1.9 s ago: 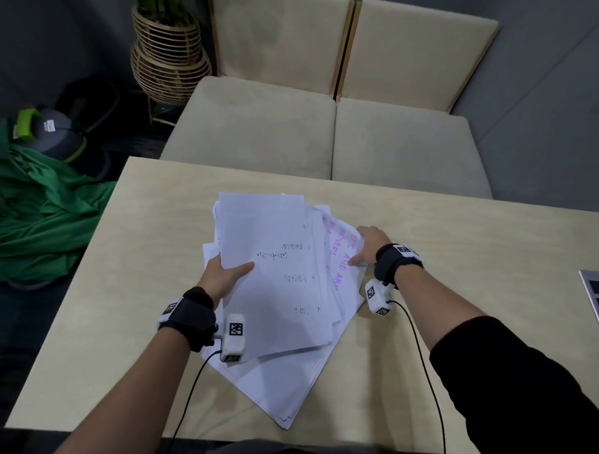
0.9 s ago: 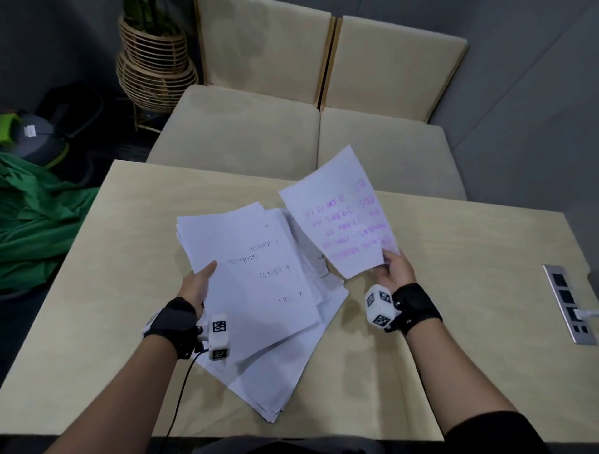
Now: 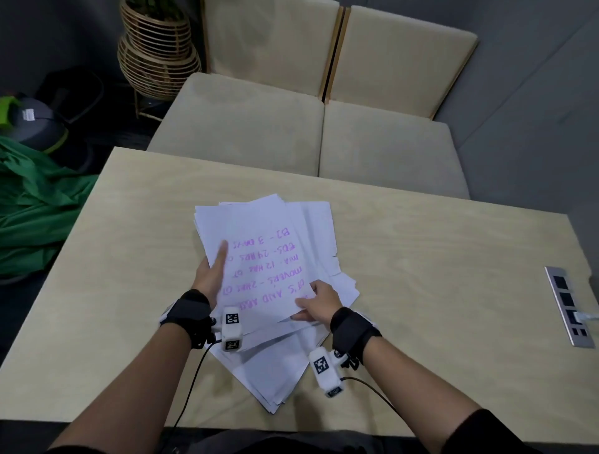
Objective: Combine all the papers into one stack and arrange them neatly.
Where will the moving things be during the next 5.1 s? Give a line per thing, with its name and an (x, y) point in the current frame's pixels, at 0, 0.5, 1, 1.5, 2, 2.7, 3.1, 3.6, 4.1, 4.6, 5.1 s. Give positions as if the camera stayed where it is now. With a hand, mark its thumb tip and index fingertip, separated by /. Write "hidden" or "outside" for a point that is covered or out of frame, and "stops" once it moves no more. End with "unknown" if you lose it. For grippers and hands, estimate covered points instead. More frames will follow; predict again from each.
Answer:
stack of white papers: (255, 273) (276, 234) (283, 218) (284, 219) (281, 220) (276, 208) (254, 225) (223, 242) (222, 242) (209, 250) (244, 261)
sheet with pink handwriting: (262, 264) (276, 236) (283, 223) (284, 228) (281, 233) (275, 212) (254, 227) (223, 242) (222, 242) (209, 250) (244, 261)
white sheet with black lettering and circled mark: (316, 229) (316, 229) (316, 229) (316, 229) (316, 229) (316, 229) (316, 229) (316, 229) (288, 213) (361, 228) (341, 234)
left hand: (229, 240)/(231, 245) (250, 233)/(245, 222) (257, 222)/(238, 199) (263, 224)/(252, 201) (265, 228)/(259, 202) (262, 213)/(256, 209) (232, 214)/(231, 214) (198, 232)/(192, 239) (200, 231)/(196, 234) (186, 241)/(183, 239) (225, 251)/(221, 246)
right hand: (296, 301)/(305, 293) (301, 242)/(309, 226) (320, 227)/(339, 212) (320, 194)/(346, 170) (273, 224)/(279, 159) (305, 206)/(308, 201) (308, 209)/(306, 233) (302, 245)/(329, 229) (315, 237)/(317, 229) (403, 194)/(404, 178) (349, 194)/(337, 195)

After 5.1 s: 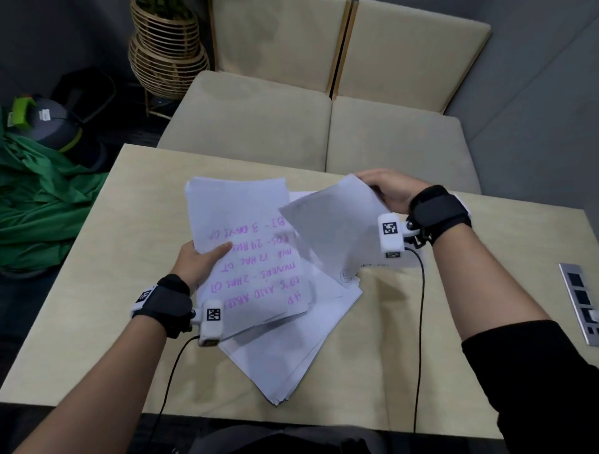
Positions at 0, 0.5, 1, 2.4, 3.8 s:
stack of white papers: (249, 255) (261, 280) (258, 277) (254, 279) (219, 235)
sheet with pink handwriting: (249, 255) (261, 280) (258, 280) (247, 316) hidden
white sheet with black lettering and circled mark: (344, 227) (286, 207) (240, 198) (225, 213) (225, 230)
blank white sheet: (314, 271) (314, 271) (314, 271) (314, 271) (320, 244)
left hand: (230, 244)/(226, 240) (226, 249)/(232, 257) (200, 235)/(231, 243) (236, 261)/(230, 256) (189, 233)/(197, 236)
right hand: (353, 187)/(341, 188) (283, 204)/(268, 211) (275, 189)/(271, 184) (267, 205)/(263, 211) (334, 231)/(330, 224)

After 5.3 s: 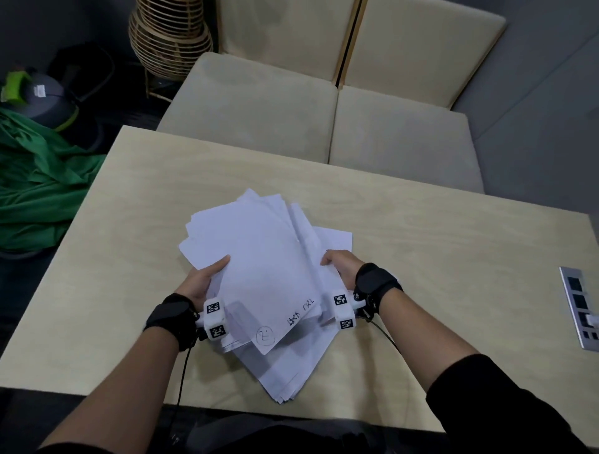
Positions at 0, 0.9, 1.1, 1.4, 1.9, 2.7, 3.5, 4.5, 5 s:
stack of white papers: (255, 270) (272, 267) (280, 251) (277, 260) (238, 218) (258, 240) (279, 260) (295, 211) (301, 216)
white sheet with black lettering and circled mark: (259, 271) (272, 270) (279, 254) (279, 264) (240, 223) (266, 241) (279, 264) (295, 215) (300, 220)
blank white sheet: (332, 242) (332, 242) (323, 254) (310, 271) (291, 296) (336, 267) hidden hidden hidden
left hand: (230, 259)/(234, 254) (249, 248)/(243, 237) (257, 242)/(252, 226) (255, 240)/(252, 235) (219, 206)/(209, 195) (230, 223)/(245, 236) (257, 249)/(250, 239) (277, 204)/(257, 176) (278, 205)/(270, 189)
right hand: (320, 267)/(317, 264) (299, 262)/(293, 254) (306, 249)/(299, 240) (334, 219)/(310, 242) (322, 269)/(337, 236) (351, 276)/(346, 277) (307, 253)/(307, 247) (333, 219)/(330, 209) (335, 239)/(332, 225)

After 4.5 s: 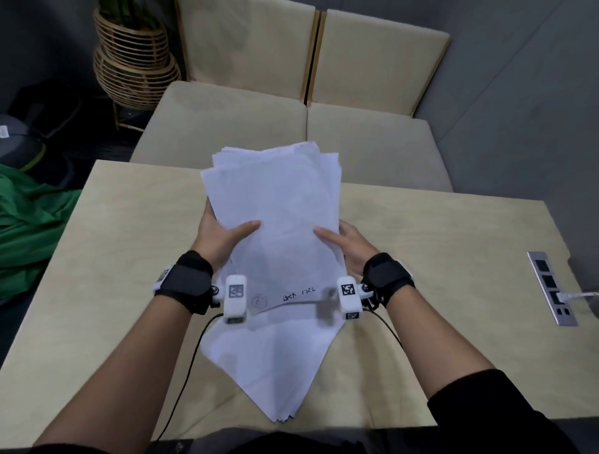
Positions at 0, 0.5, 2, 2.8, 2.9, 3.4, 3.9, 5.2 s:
stack of white papers: (278, 227) (284, 232) (332, 201) (334, 207) (334, 207) (335, 199) (338, 201) (270, 203)
white sheet with black lettering and circled mark: (278, 231) (284, 236) (332, 207) (333, 216) (333, 216) (335, 204) (336, 206) (270, 207)
small bunch of blank white sheets: (273, 348) (273, 348) (273, 348) (273, 348) (273, 348) (273, 348) (273, 348) (369, 295)
left hand: (260, 222)/(237, 197) (261, 223)/(251, 208) (307, 196)/(304, 176) (318, 204)/(305, 176) (320, 201)/(298, 159) (312, 190)/(299, 185) (311, 201)/(305, 198) (242, 204)/(242, 195)
right hand: (315, 231)/(311, 222) (319, 250)/(315, 237) (362, 222)/(368, 194) (352, 235)/(359, 215) (354, 233)/(360, 214) (358, 217)/(365, 219) (362, 215)/(363, 210) (379, 263)/(385, 252)

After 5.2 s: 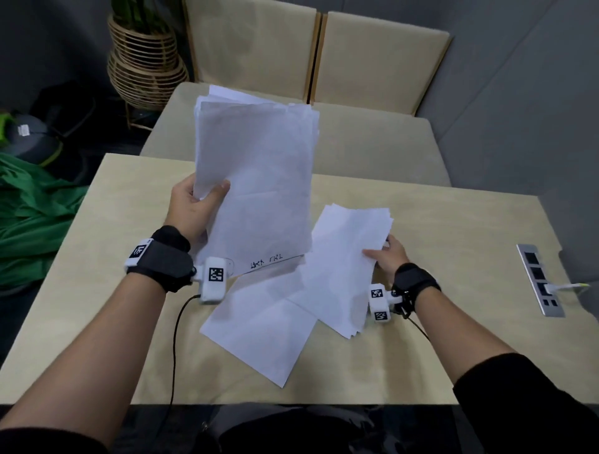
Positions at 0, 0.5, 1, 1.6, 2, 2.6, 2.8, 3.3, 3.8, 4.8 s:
stack of white papers: (255, 185) (304, 236) (311, 242) (295, 226) (261, 187) (261, 176) (262, 178) (325, 243) (312, 272) (361, 193)
white sheet with black lettering and circled mark: (255, 189) (304, 236) (311, 242) (295, 226) (261, 190) (260, 179) (262, 181) (325, 243) (310, 269) (361, 197)
small bunch of blank white sheets: (339, 267) (367, 255) hidden hidden hidden hidden hidden hidden hidden hidden
blank white sheet: (264, 323) (264, 323) (264, 323) (264, 323) (264, 323) (289, 296) (317, 284) (384, 280) (384, 267) hidden
left hand: (228, 186)/(229, 178) (275, 226)/(276, 218) (285, 233)/(287, 226) (280, 217)/(273, 204) (254, 189)/(244, 177) (256, 178)/(246, 166) (257, 177)/(251, 166) (308, 230)/(310, 223) (292, 258)/(272, 246) (342, 194)/(333, 193)
right hand: (365, 249)/(371, 240) (359, 217)/(346, 223) (344, 235)/(334, 222) (332, 215)/(328, 212) (316, 283)/(330, 256) (327, 286)/(332, 265) (348, 270)/(353, 247) (380, 234)/(371, 250) (352, 254)/(349, 264) (389, 199)/(392, 191)

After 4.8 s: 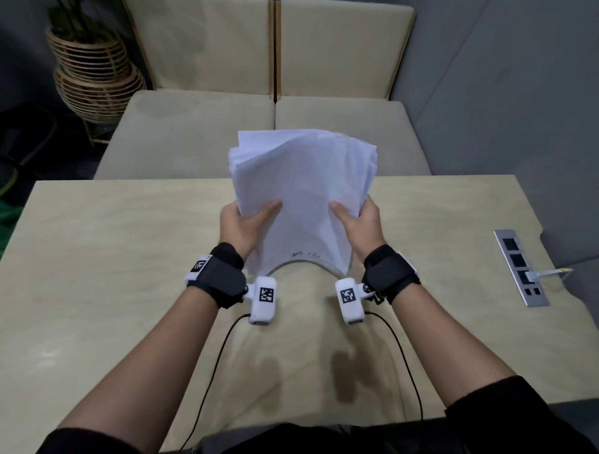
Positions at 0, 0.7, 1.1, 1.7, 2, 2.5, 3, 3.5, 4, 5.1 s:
stack of white papers: (301, 201) (296, 203) (292, 201) (292, 208) (297, 205) (294, 187) (292, 185) (288, 198) (304, 253) (314, 271)
white sheet with black lettering and circled mark: (301, 206) (295, 211) (292, 213) (292, 213) (297, 212) (294, 196) (292, 195) (288, 201) (304, 253) (314, 271)
left hand: (277, 206)/(271, 205) (275, 205)/(256, 183) (278, 205)/(269, 186) (279, 206)/(269, 187) (274, 205)/(265, 192) (271, 194)/(259, 185) (264, 198)/(256, 192) (257, 199)/(247, 187) (268, 238)/(264, 237) (277, 273)/(271, 259)
right hand: (333, 204)/(337, 195) (319, 211)/(333, 193) (296, 179)/(329, 106) (285, 202)/(298, 137) (332, 221)/(340, 196) (331, 203)/(337, 194) (329, 209)/(333, 204) (331, 218)/(330, 201) (342, 259)/(343, 249) (345, 274)/(362, 257)

